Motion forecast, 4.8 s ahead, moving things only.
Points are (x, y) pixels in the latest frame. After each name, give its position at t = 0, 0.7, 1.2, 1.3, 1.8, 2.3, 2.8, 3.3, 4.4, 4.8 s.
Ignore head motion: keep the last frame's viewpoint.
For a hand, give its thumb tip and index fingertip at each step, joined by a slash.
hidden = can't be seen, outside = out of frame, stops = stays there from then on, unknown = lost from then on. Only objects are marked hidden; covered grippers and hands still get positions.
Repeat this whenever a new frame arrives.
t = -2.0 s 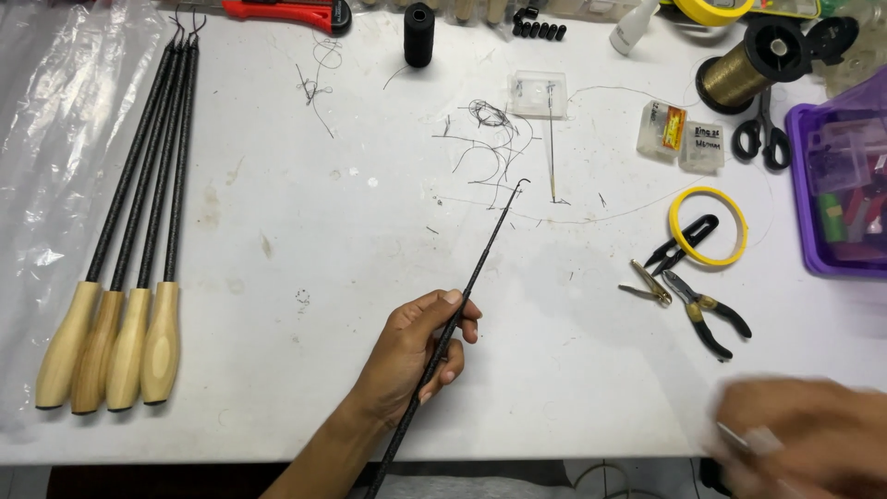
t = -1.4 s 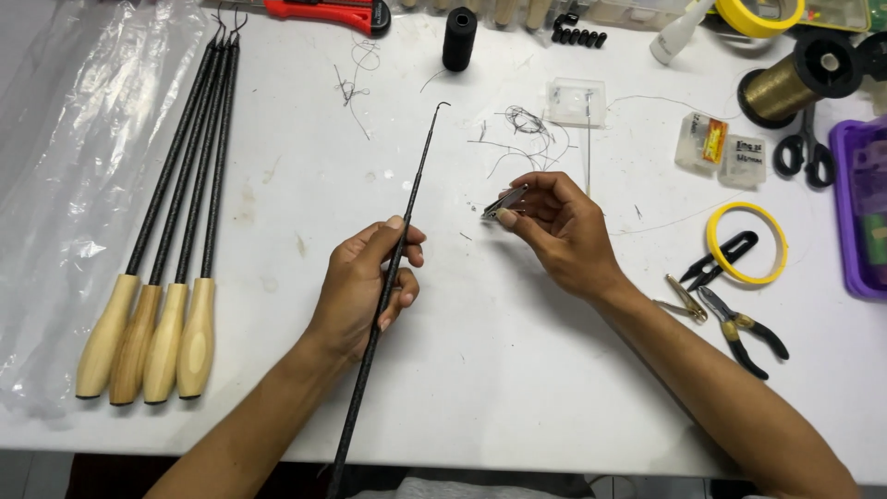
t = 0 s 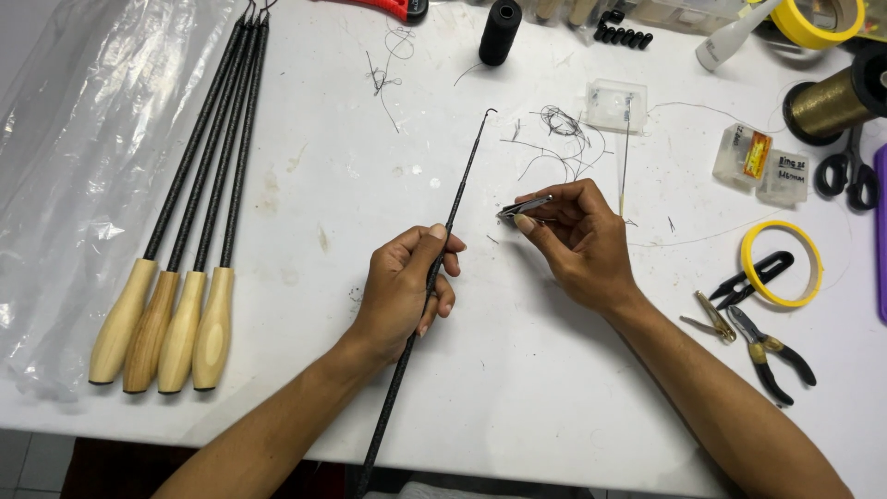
black thread-wrapped hook rod: (430, 286) (430, 287) (434, 290) (441, 294) (468, 307) (466, 292) (466, 295) (466, 294) (509, 348) (528, 380)
silver nail clipper: (524, 207) (526, 208) (532, 211) (542, 211) (694, 108) (663, 92) (657, 93) (656, 92) (698, 228) (657, 373)
left hand: (436, 225)/(461, 248) (439, 226)/(461, 249) (446, 230)/(468, 252) (452, 232)/(475, 255) (487, 253)/(506, 286) (472, 253)/(495, 283) (471, 256)/(495, 286) (471, 256)/(495, 288) (521, 302)/(544, 333) (550, 335)/(569, 360)
right hand: (521, 224)/(538, 197) (529, 219)/(540, 197) (533, 222)/(548, 203) (540, 219)/(559, 200) (689, 109)/(723, 104) (658, 93)/(684, 89) (650, 93)/(675, 90) (649, 94)/(672, 92) (701, 244)/(754, 230) (658, 390)/(703, 378)

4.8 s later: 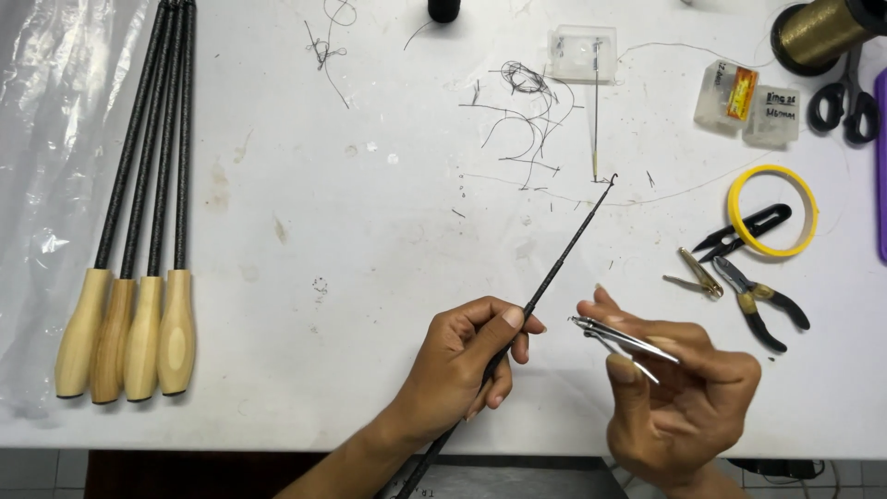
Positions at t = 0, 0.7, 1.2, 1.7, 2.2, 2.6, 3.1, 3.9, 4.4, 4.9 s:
silver nail clipper: (622, 344) (588, 348) stops
left hand: (515, 311)/(539, 334) (528, 322)/(542, 343) stops
right hand: (624, 361)/(670, 346) (588, 369)/(632, 352) (583, 367)/(625, 356) (579, 366)/(621, 354) (578, 366)/(620, 352) (577, 366)/(621, 358) (577, 365)/(620, 352) (576, 366)/(623, 356) (575, 367)/(622, 354) (582, 366)/(623, 357)

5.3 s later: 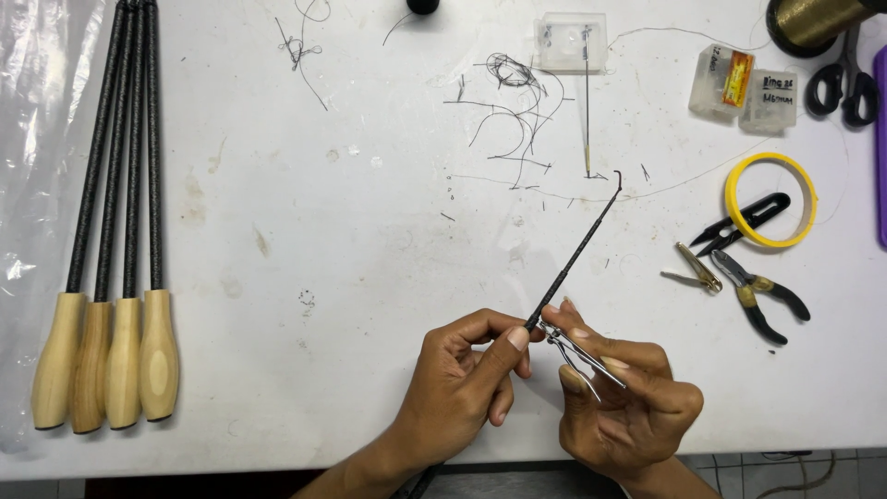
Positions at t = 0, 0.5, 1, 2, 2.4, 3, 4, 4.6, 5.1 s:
black thread-wrapped hook rod: (500, 367) (500, 367) (501, 367) (501, 368) (499, 368) (510, 371) (519, 370) stops
silver nail clipper: (582, 356) (581, 356) (581, 356) (580, 355) (588, 346) (614, 356) (602, 359) stops
left hand: (521, 331)/(534, 354) (522, 331)/(535, 353) (522, 330)/(535, 352) (523, 329)/(536, 354) (521, 327)/(543, 342) (532, 325)/(560, 338) (544, 329)/(561, 345) (544, 328)/(559, 346) (547, 329)/(554, 351)
right hand: (576, 374)/(620, 368) (577, 373)/(619, 365) (578, 372)/(619, 366) (574, 372)/(621, 362) (582, 374)/(632, 351) (605, 383)/(660, 366) (587, 380)/(645, 372) stops

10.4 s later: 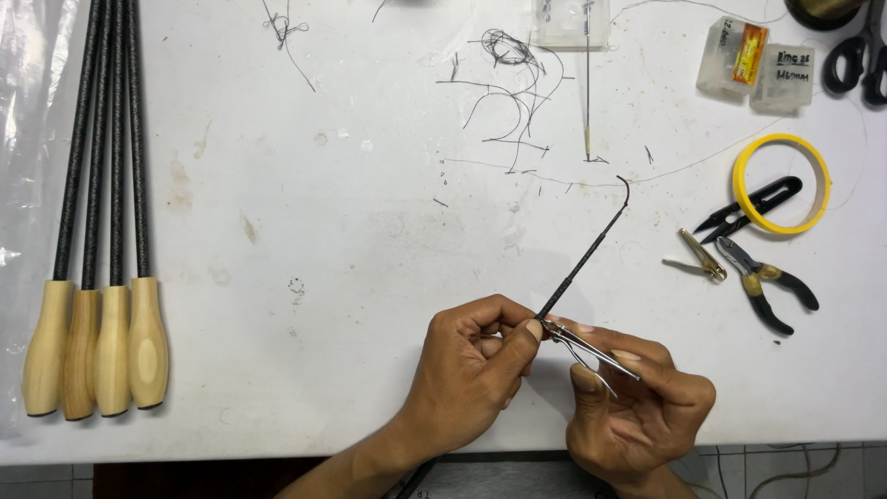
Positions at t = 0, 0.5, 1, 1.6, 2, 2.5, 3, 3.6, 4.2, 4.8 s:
black thread-wrapped hook rod: (509, 360) (508, 361) (508, 361) (507, 361) (509, 361) (507, 362) (511, 365) (504, 353) (493, 340) (519, 315)
silver nail clipper: (590, 351) (602, 354) (590, 352) (589, 352) (610, 354) (614, 352) (634, 338) (627, 327) hidden hidden
left hand: (538, 323)/(541, 348) (540, 324)/(548, 346) (538, 324)/(546, 346) (536, 324)/(546, 347) (542, 325)/(544, 348) (534, 326)/(545, 345) (513, 304)/(561, 345) (494, 285)/(551, 327) (487, 260)/(537, 306) (534, 213)/(556, 270)
right hand: (583, 370)/(634, 362) (592, 377)/(651, 364) (578, 372)/(633, 361) (579, 371)/(634, 363) (598, 375)/(657, 362) (602, 373)/(661, 359) (639, 366)/(680, 341) (641, 324)/(634, 288) (550, 247)/(557, 279) (583, 199)/(576, 223)

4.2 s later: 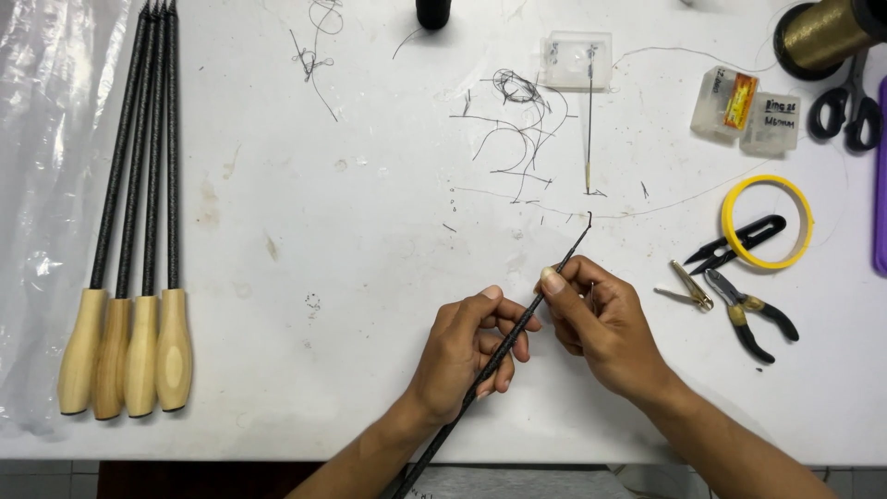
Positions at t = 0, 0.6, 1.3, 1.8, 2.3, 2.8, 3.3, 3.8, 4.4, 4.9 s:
black thread-wrapped hook rod: (495, 360) (520, 338) (421, 310) (399, 268) (387, 265) (380, 258) stops
silver nail clipper: hidden hidden hidden (528, 209) (513, 198) (480, 190) (476, 191) (472, 194) stops
left hand: (492, 288)/(537, 331) (536, 247)/(555, 297) (448, 231)/(463, 253) (422, 189)/(438, 213) (402, 188)/(420, 209) (396, 187)/(413, 206) stops
right hand: (550, 277)/(555, 307) (582, 233)/(575, 255) (556, 184)/(543, 195) (523, 208)/(524, 207) (513, 209)/(528, 176) (477, 207)/(493, 183) (470, 201)/(491, 185) (466, 213)/(485, 191) stops

